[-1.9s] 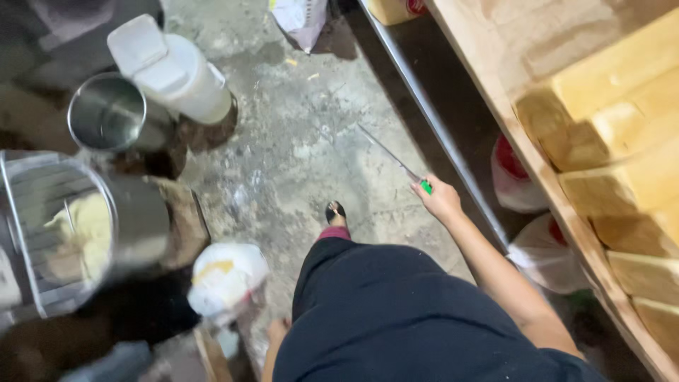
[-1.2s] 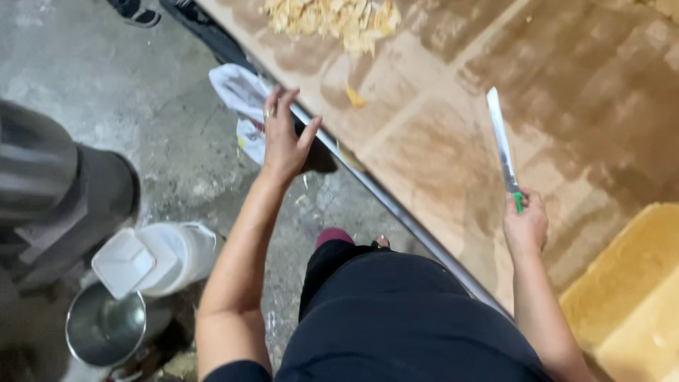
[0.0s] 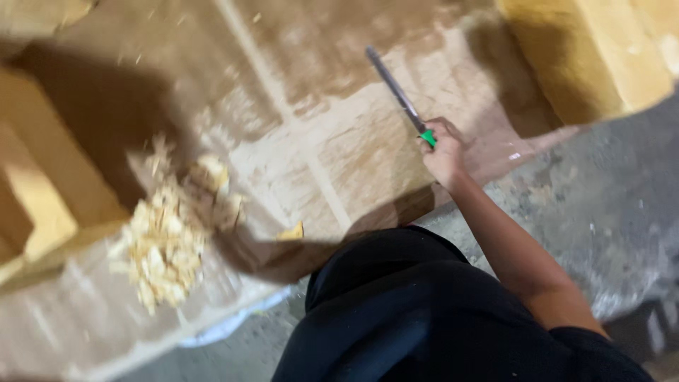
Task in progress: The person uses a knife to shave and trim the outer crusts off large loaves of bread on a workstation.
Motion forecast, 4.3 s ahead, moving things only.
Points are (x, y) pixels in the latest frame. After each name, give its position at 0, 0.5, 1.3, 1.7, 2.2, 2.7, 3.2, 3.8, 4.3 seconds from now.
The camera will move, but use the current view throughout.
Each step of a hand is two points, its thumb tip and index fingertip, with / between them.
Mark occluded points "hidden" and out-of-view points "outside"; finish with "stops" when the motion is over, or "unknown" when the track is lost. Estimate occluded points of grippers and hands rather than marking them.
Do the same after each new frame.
long knife with green handle: (403, 101) (470, 117) (451, 73) (465, 16) (461, 34) (416, 97) (399, 121) (447, 101) (426, 113)
large golden bread loaf: hidden (338, 119) (389, 112) (375, 68) (344, 139) (334, 126) (327, 138) (386, 116) (384, 109)
right hand: (423, 139)/(426, 127) (458, 128)/(462, 122) (434, 90)/(429, 90) (432, 80)/(424, 82) (479, 92)/(451, 95) (417, 118)/(403, 128) (395, 147)/(388, 144) (441, 117)/(427, 122) (408, 121)/(399, 123)

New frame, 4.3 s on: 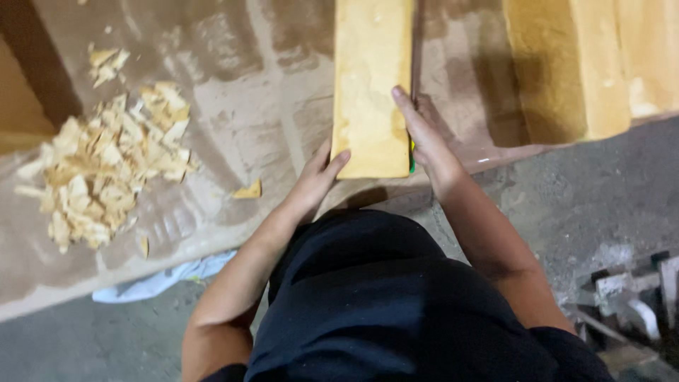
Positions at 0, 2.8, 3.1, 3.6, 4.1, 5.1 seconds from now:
long knife with green handle: (415, 90) (401, 124) (415, 174) (412, 165) (411, 163) (439, 177)
large golden bread loaf: (373, 74) (323, 102) (313, 97) (318, 104) (319, 104) (329, 120)
left hand: (347, 152)/(343, 132) (269, 60)/(266, 64) (316, 131)/(319, 123) (313, 142)/(316, 140) (314, 144)/(320, 141) (326, 196)/(338, 150)
right hand: (396, 92)/(385, 95) (419, 150)/(425, 153) (445, 190)/(464, 184) (441, 183)/(465, 178) (442, 180)/(467, 176) (470, 193)/(483, 191)

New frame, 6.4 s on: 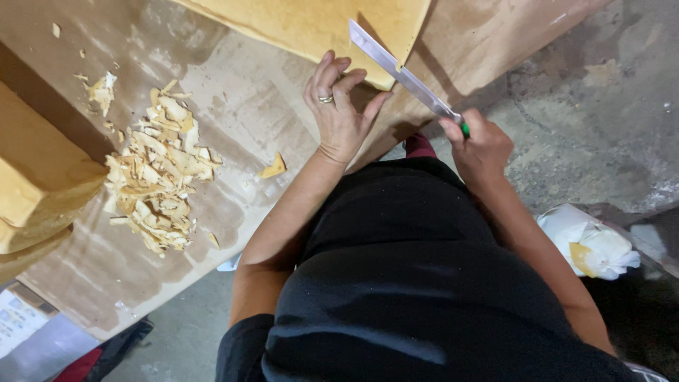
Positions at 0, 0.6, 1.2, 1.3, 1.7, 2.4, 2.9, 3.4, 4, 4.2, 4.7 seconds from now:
long knife with green handle: (416, 87) (425, 80) (501, 54) (530, 54) outside outside outside outside outside outside (450, 82)
large golden bread loaf: (318, 16) (306, 9) (292, 6) (292, 6) (300, 3) (311, 30) (313, 19) (319, 15) (320, 64) (325, 50) (316, 46)
small sliver of bread crust: hidden (401, 58) (493, 11) outside stops
left hand: (390, 93)/(359, 73) (387, 94)/(358, 73) (391, 98)/(359, 70) (402, 97)/(361, 52) (321, 3)/outside (156, 61)/(186, 36) (185, 48)/(176, 28) (164, 44)/(189, 28) (153, 103)/(148, 82) (161, 76)/(150, 57) (301, 95)/(303, 81)
right hand: (442, 124)/(463, 132) (451, 119)/(472, 131) (508, 100)/(504, 115) (528, 100)/(509, 120) (472, 38)/(465, 39) (485, 24)/(476, 15) (472, 22)/(466, 8) outside/(457, 12) (488, 18)/(472, 25) (485, 18)/(480, 10) (494, 99)/(527, 84)

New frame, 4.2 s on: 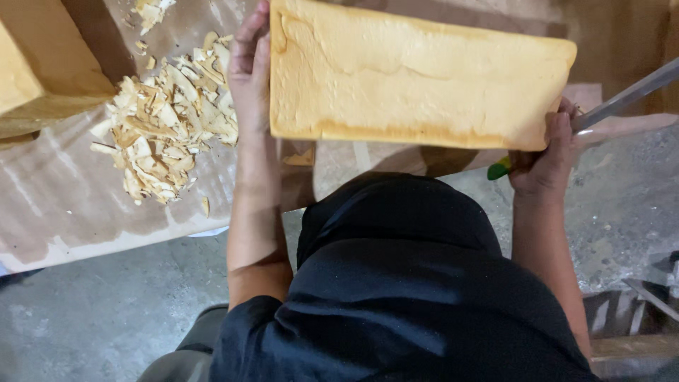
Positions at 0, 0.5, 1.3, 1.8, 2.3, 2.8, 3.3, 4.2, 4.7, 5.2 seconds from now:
long knife with green handle: (605, 109) (493, 147) (487, 151) (493, 150) (494, 147) (521, 110) (563, 84) (496, 171) (557, 15) (577, 64)
large golden bread loaf: (419, 80) (412, 72) (411, 72) (410, 72) (409, 72) (407, 69) (403, 70) (561, 43) (445, 60) (433, 46)
left hand: (259, 33)/(258, 10) (378, 108)/(385, 97) (392, 120)/(382, 109) (340, 95)/(340, 82) (385, 124)/(392, 105) (284, 61)/(284, 58) (278, 86)/(261, 56) (429, 154)/outside outside outside
right hand: (557, 114)/(550, 104) (525, 177)/(555, 176) (526, 174)/(543, 170) (530, 176)/(553, 172) (533, 174)/(559, 174) (566, 154)/(571, 152) (532, 113)/(530, 103) (529, 71)/(488, 84) (556, 85)/(503, 103) (583, 101)/(519, 137)

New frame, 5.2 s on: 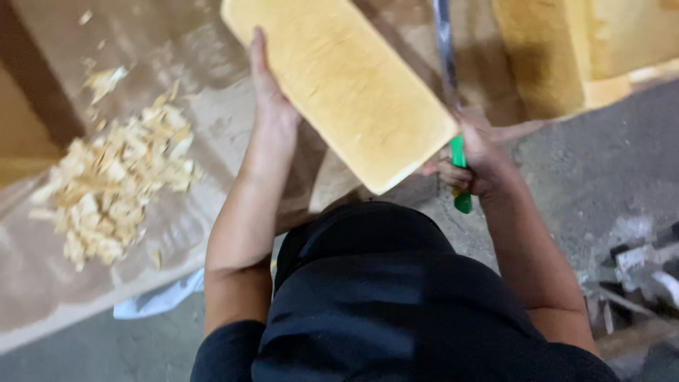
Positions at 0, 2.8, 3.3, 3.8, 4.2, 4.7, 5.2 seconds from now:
long knife with green handle: (450, 85) (675, 113) (677, 113) (666, 115) (632, 132) (572, 142) (515, 91)
large golden bread loaf: (339, 80) hidden hidden hidden outside (676, 15) hidden
right hand: (462, 109)/(429, 146) (656, 164)/(644, 173) (656, 165)/(643, 175) (650, 166)/(636, 177) (631, 181)/(615, 191) (583, 190)/(579, 179) (501, 143)/(509, 130)

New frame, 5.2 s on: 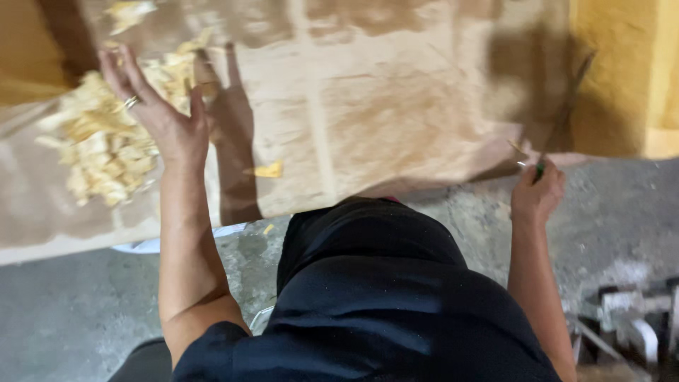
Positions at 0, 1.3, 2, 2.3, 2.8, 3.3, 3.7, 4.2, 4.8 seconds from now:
long knife with green handle: (562, 117) (346, 38) (359, 88) (365, 108) (550, 117) (463, 119) (428, 110) (426, 106) (526, 90)
large golden bread loaf: hidden hidden hidden outside (370, 74) (374, 73) (377, 65) stops
left hand: (188, 90)/(135, 56) (41, 55)/outside outside outside (269, 50)/(247, 5) (260, 59)/(251, 31) (330, 58)/(337, 42) (330, 59)/(342, 50) (158, 23)/outside
right hand: (530, 168)/(542, 156) (363, 77)/(364, 68) (432, 165)/(450, 157) (383, 165)/(385, 155) (534, 163)/(541, 156) (481, 149)/(489, 152) (443, 128)/(469, 134) (442, 126)/(468, 130) (477, 147)/(493, 129)

